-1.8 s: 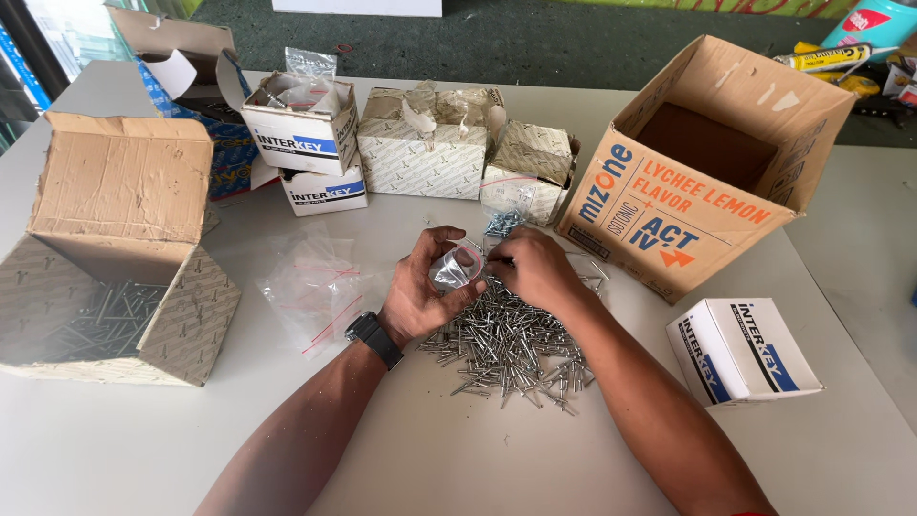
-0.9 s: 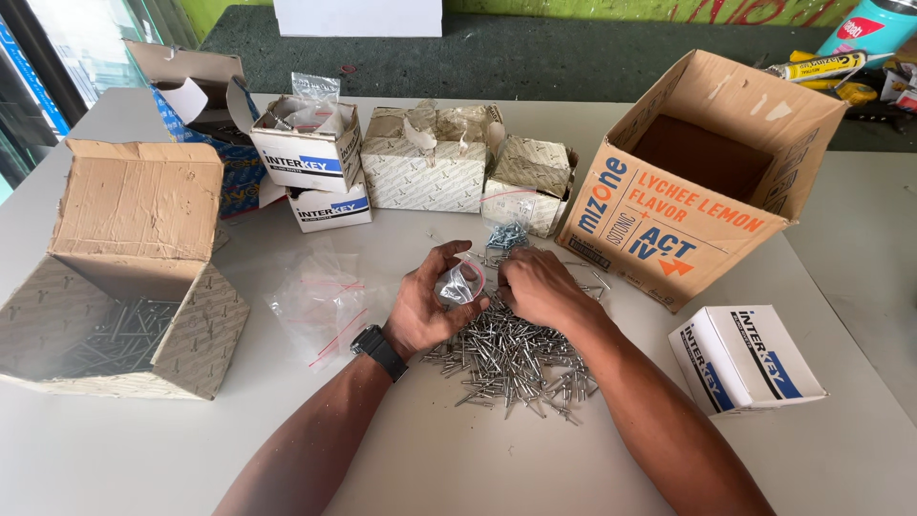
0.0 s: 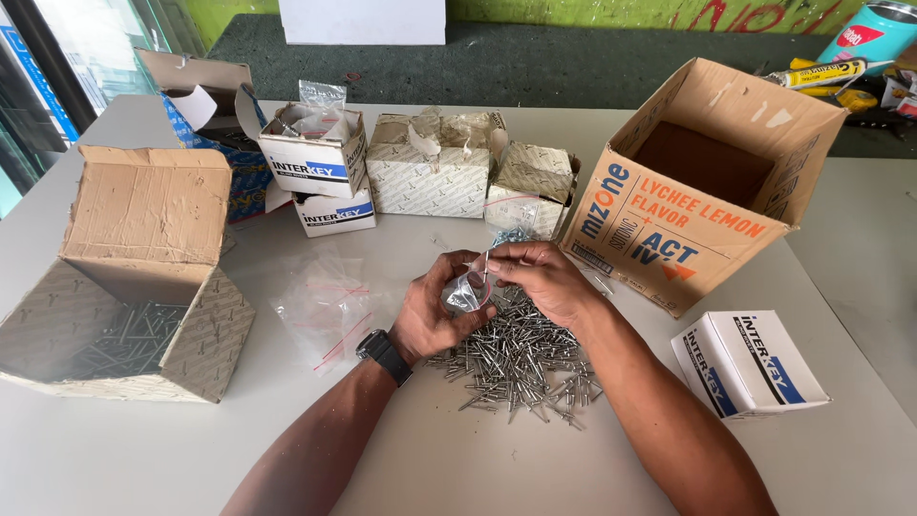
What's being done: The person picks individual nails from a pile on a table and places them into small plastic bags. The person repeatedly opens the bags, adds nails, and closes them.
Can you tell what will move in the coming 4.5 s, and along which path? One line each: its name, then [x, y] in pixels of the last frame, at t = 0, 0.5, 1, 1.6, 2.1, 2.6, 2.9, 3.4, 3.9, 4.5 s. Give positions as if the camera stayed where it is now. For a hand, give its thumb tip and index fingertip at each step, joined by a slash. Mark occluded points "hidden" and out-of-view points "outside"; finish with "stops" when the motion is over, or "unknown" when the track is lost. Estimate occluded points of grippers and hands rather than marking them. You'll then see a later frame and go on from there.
right hand: [486, 267]/[479, 265] [518, 243]/[518, 232] [529, 274]/[528, 271] [536, 281]/[536, 285] [537, 265]/[536, 259] [531, 270]/[532, 263] [527, 265]/[526, 263] [525, 298]/[526, 298] [555, 276]/[555, 263] [556, 285]/[546, 278]

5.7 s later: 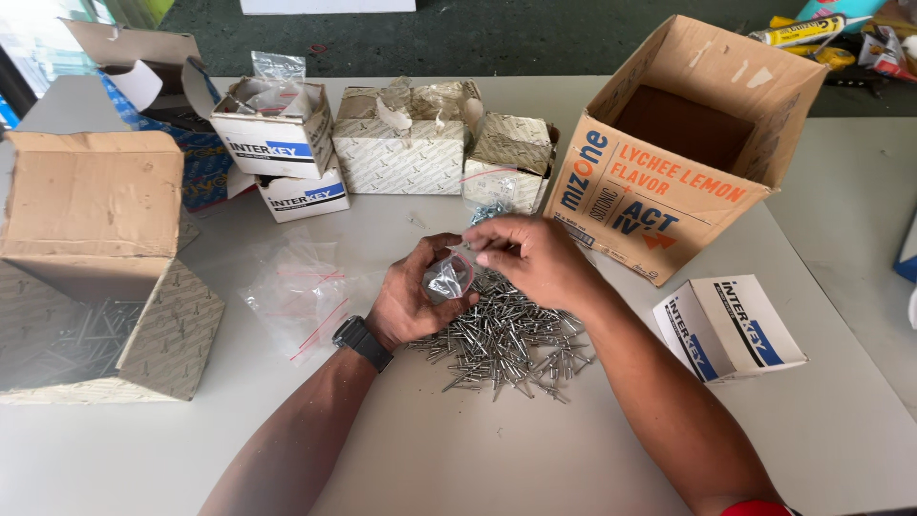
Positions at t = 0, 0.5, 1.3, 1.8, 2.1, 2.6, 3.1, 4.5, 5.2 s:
small bunch of silver nails: hidden hidden hidden hidden hidden [547, 258] [536, 264] [548, 259] [470, 271]
right hand: [483, 254]/[468, 243] [543, 262]/[543, 260] [547, 265]/[547, 267] [540, 266]/[541, 266] [533, 261]/[536, 262] [547, 278]/[543, 261] [541, 263]/[532, 260] [546, 271]/[559, 271] [478, 277]/[472, 274]

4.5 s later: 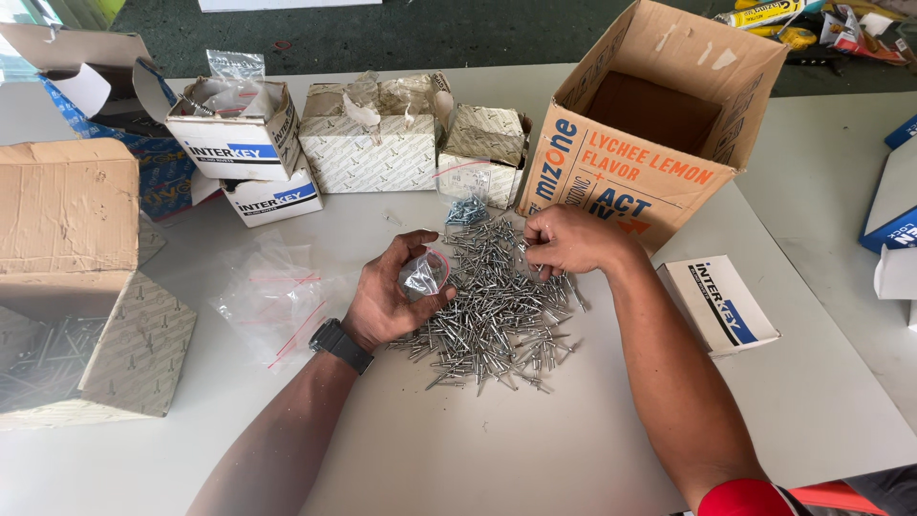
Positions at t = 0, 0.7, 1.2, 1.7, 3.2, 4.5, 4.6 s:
small clear zip bag with nails: [423, 275] [429, 279] [429, 283] [421, 279] [444, 235] [432, 258] [434, 254]
small bunch of silver nails: [526, 249] [446, 266] hidden hidden hidden hidden hidden
left hand: [452, 292]/[436, 239] [457, 299]/[438, 243] [458, 306]/[443, 242] [455, 309]/[444, 240] [427, 267]/[428, 252] [429, 269]/[428, 265] [429, 264]/[426, 262]
right hand: [525, 262]/[538, 261] [455, 272]/[449, 269] [457, 268]/[453, 268] [442, 273]/[435, 268] [482, 231]/[474, 219] [438, 267]/[441, 265] [442, 263]/[446, 262]

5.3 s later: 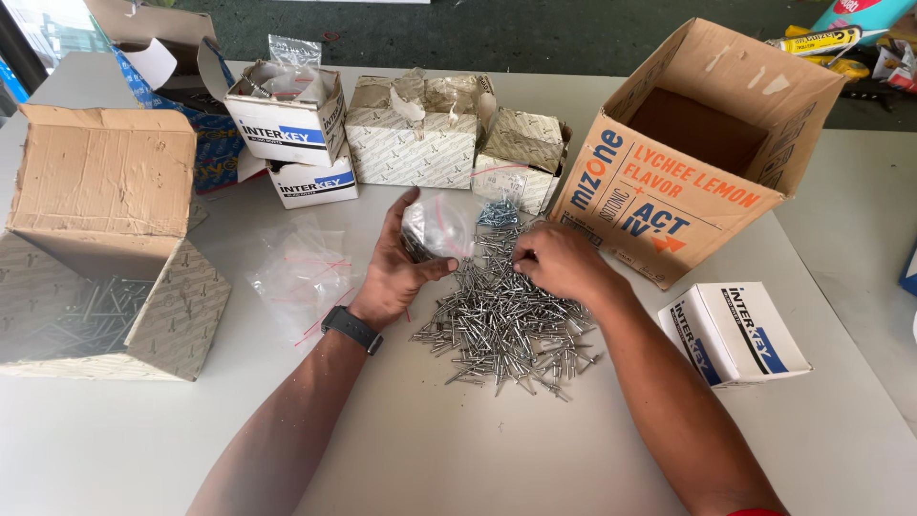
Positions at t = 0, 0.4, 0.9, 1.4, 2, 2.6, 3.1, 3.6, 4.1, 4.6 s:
small clear zip bag with nails: [436, 229] [451, 236] [431, 241] [454, 259] [423, 244] [429, 247] [442, 253] [449, 258] [429, 248] [422, 244]
small bunch of silver nails: hidden hidden hidden hidden hidden [481, 278] [496, 236] [486, 234] hidden hidden
left hand: [457, 263]/[415, 187] [464, 260]/[437, 227] [454, 258]/[427, 212] [483, 281]/[448, 225] [462, 250]/[424, 216] [465, 255]/[424, 215] [476, 270]/[441, 220] [482, 276]/[451, 224] [464, 256]/[429, 216] [457, 250]/[423, 215]
right hand: [523, 264]/[520, 264] [526, 267]/[522, 269] [531, 253]/[537, 250] [484, 263]/[477, 260] [503, 274]/[500, 271] [488, 283]/[483, 278] [513, 239]/[502, 234] [484, 235]/[479, 226] [485, 287]/[478, 282] [499, 273]/[495, 269]

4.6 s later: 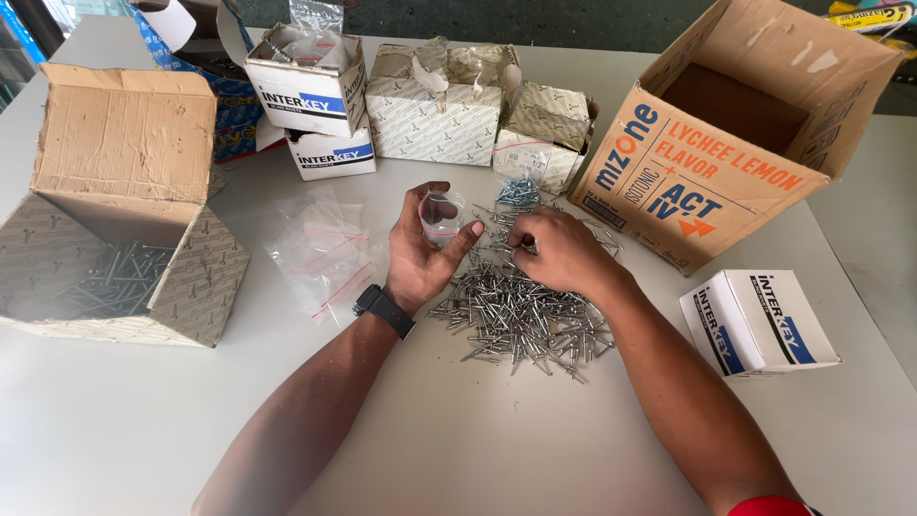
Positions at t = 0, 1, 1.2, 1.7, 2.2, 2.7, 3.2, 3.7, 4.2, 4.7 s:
small clear zip bag with nails: [441, 218] [454, 224] [450, 222] [443, 220] [443, 220] [431, 214] [412, 208] [427, 213] stops
small bunch of silver nails: hidden [512, 212] [512, 219] [513, 236] [513, 251] [497, 253] [479, 254] [488, 252] [497, 250] [506, 248]
left hand: [477, 226]/[443, 189] [478, 234]/[451, 189] [477, 233]/[449, 189] [472, 228]/[442, 187] [471, 229]/[443, 188] [458, 219]/[426, 183] [439, 205]/[405, 179] [459, 216]/[426, 181] [465, 220]/[433, 184] [465, 220]/[433, 186]
right hand: [518, 251]/[514, 247] [528, 218]/[520, 207] [501, 266]/[494, 254] [513, 266]/[508, 260] [516, 252]/[497, 240] [456, 281]/[455, 279] [484, 247]/[462, 249] [475, 261]/[471, 265] [467, 298]/[466, 294] [504, 229]/[488, 250]

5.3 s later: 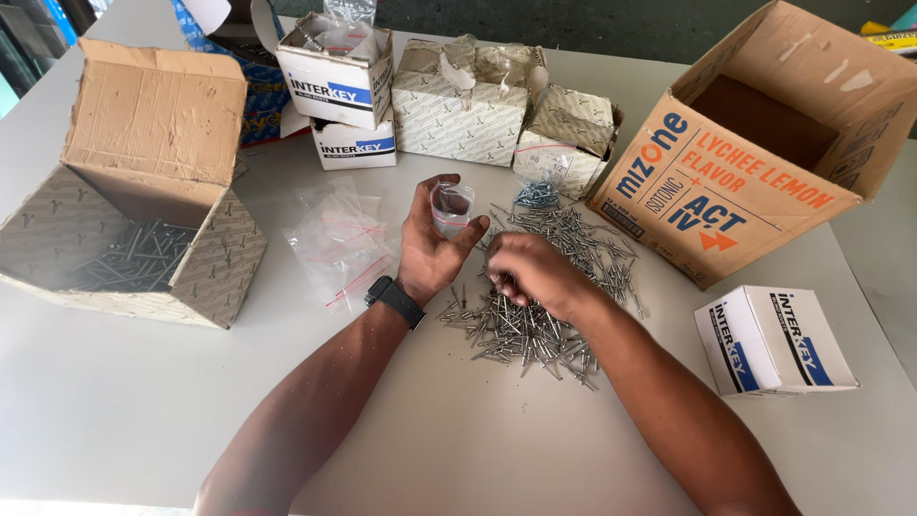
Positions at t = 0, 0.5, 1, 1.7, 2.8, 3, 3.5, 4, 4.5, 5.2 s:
right hand: [494, 262]/[489, 268] [468, 292]/[471, 293] [511, 233]/[512, 240] [504, 273]/[505, 276] [506, 243]/[500, 240] [496, 269]/[495, 272] [500, 261]/[499, 262] [507, 246]/[506, 248] [492, 254]/[490, 250] [486, 268]/[486, 270]

